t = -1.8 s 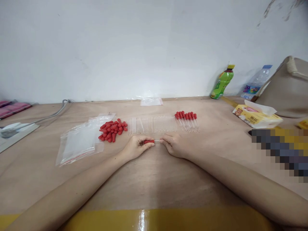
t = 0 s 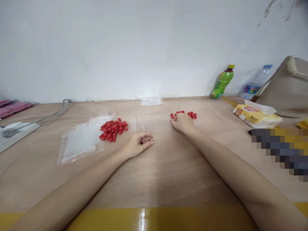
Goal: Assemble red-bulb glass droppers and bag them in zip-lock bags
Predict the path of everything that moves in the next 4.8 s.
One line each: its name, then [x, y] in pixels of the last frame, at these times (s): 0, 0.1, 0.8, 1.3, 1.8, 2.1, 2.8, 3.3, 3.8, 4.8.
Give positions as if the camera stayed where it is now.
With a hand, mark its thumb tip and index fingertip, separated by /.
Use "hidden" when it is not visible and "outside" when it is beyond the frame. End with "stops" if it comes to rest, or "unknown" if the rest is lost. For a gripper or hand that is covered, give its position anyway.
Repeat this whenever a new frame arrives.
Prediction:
red rubber bulb: hidden hidden hidden hidden [137, 126] [148, 140] [149, 139] [150, 142] [150, 142] [157, 128]
clear glass dropper tube: hidden hidden [169, 120] [167, 130] [167, 130] [164, 134] [160, 139] [160, 141] [160, 141] [167, 132]
left hand: [153, 142]/[153, 138] [153, 142]/[153, 138] [142, 130]/[140, 132] [121, 119]/[113, 120] [136, 126]/[132, 126] [150, 142]/[150, 140] [152, 141]/[153, 140] [153, 143]/[154, 143] [153, 144]/[154, 142] [152, 143]/[151, 134]
right hand: [173, 119]/[175, 121] [172, 121]/[174, 122] [171, 122]/[171, 123] [171, 133]/[170, 133] [171, 133]/[167, 130] [169, 136]/[165, 135] [164, 141]/[160, 141] [165, 141]/[159, 140] [165, 141]/[163, 142] [168, 132]/[170, 136]

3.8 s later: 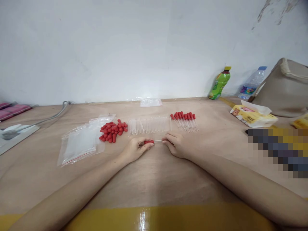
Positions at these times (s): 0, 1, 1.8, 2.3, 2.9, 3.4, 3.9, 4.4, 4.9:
red rubber bulb: [149, 142] [156, 129] [171, 117] stops
clear glass dropper tube: [160, 141] [166, 133] hidden hidden [176, 124] stops
red rubber bulb: hidden [119, 121] [119, 121] [119, 121] [119, 121] [129, 128] [145, 139] [147, 142] [148, 144]
clear glass dropper tube: hidden hidden hidden hidden [162, 131] [161, 135] [159, 138] [157, 141] [158, 142]
left hand: [152, 144]/[154, 143] [152, 144]/[151, 135] [151, 144]/[151, 139] [151, 144]/[151, 140] [120, 118]/[117, 117] [120, 112]/[119, 113] [148, 142]/[145, 140] [150, 144]/[151, 143] [152, 146]/[153, 146]
right hand: [164, 141]/[163, 143] [167, 133]/[169, 137] [174, 120]/[178, 124] [171, 123]/[171, 124] [170, 134]/[164, 131] [168, 138]/[164, 137] [165, 140]/[163, 141] [163, 142]/[160, 144] [163, 142]/[161, 145]

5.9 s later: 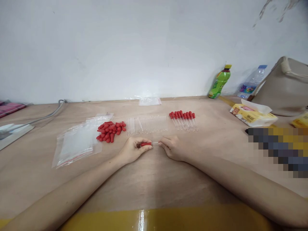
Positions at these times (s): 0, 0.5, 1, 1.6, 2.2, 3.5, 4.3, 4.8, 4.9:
red rubber bulb: [146, 144] [146, 143] [181, 109] [181, 112] hidden hidden hidden hidden hidden
clear glass dropper tube: [157, 143] [157, 142] [186, 115] hidden hidden hidden hidden hidden hidden
clear glass dropper tube: hidden hidden hidden hidden hidden [168, 130] [159, 141] [159, 146] [159, 145]
right hand: [160, 144]/[160, 147] [159, 143]/[161, 146] [184, 115]/[187, 121] [178, 119]/[181, 123] unknown

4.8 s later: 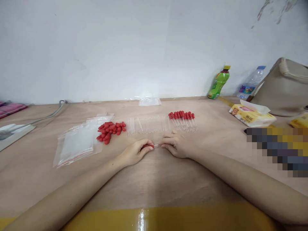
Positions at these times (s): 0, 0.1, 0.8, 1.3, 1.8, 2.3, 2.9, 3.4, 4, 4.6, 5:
red rubber bulb: [149, 146] [149, 146] [148, 143] [148, 144] [148, 143] [181, 107] [189, 114] hidden hidden hidden hidden
clear glass dropper tube: [159, 146] [159, 145] [159, 142] [158, 143] [158, 143] [188, 111] hidden hidden hidden hidden hidden
red rubber bulb: hidden hidden hidden hidden hidden hidden hidden hidden hidden [122, 134] [148, 137]
clear glass dropper tube: hidden hidden hidden hidden hidden hidden hidden hidden [167, 127] [165, 127] [157, 137]
left hand: [152, 147]/[154, 148] [153, 147]/[154, 147] [152, 145]/[153, 143] [153, 146]/[154, 144] [153, 146]/[154, 144] [151, 146]/[151, 141] [152, 147]/[152, 142] [152, 146]/[152, 142] [114, 133]/[109, 134] [124, 135]/[124, 137] [149, 140]/[151, 139]
right hand: [162, 145]/[159, 147] [162, 145]/[159, 146] [165, 142]/[164, 144] [161, 142]/[161, 145] [160, 143]/[161, 147] [186, 112]/[189, 119] [187, 118]/[191, 121] [170, 123]/[172, 124] [171, 129]/[174, 130] [171, 132]/[165, 128] [165, 140]/[161, 140]

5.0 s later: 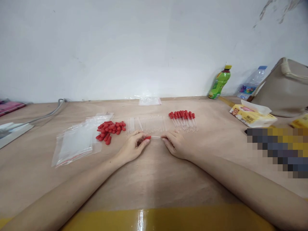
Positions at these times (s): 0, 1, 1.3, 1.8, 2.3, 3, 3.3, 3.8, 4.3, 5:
red rubber bulb: [148, 137] [147, 139] [147, 139] [148, 139] [148, 140] [147, 142] [151, 137] [186, 113] hidden hidden
left hand: [149, 139]/[151, 139] [151, 143]/[152, 143] [151, 141]/[152, 138] [151, 142]/[152, 141] [152, 143]/[153, 139] [152, 144]/[153, 142] [150, 141]/[150, 133] [149, 141]/[150, 139] [149, 141]/[150, 141] [109, 138]/[113, 139]
right hand: [165, 140]/[161, 140] [164, 141]/[162, 142] [164, 140]/[162, 141] [162, 140]/[161, 142] [163, 138]/[161, 138] [160, 141]/[159, 143] [163, 135]/[165, 138] [183, 118]/[184, 120] [166, 123]/[169, 125] [172, 127]/[172, 128]

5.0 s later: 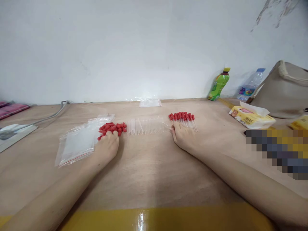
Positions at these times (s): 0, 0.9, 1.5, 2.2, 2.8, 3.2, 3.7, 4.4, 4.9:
red rubber bulb: hidden [148, 137] [149, 140] [148, 143] [148, 144] [157, 128] [177, 114] hidden hidden
clear glass dropper tube: [167, 127] [157, 137] [158, 140] [159, 143] [157, 143] [166, 131] hidden hidden hidden
left hand: [111, 139]/[114, 140] [150, 139]/[152, 139] [151, 142]/[153, 141] [152, 145]/[153, 144] [152, 146]/[153, 144] [150, 143]/[150, 131] [150, 143]/[151, 141] [150, 143]/[151, 142] [108, 137]/[110, 138]
right hand: [172, 129]/[172, 129] [163, 139]/[160, 139] [162, 140]/[159, 141] [163, 142]/[161, 144] [158, 143]/[161, 148] [166, 130]/[169, 137] [178, 117]/[181, 122] [163, 125]/[165, 124] [170, 130]/[168, 129]

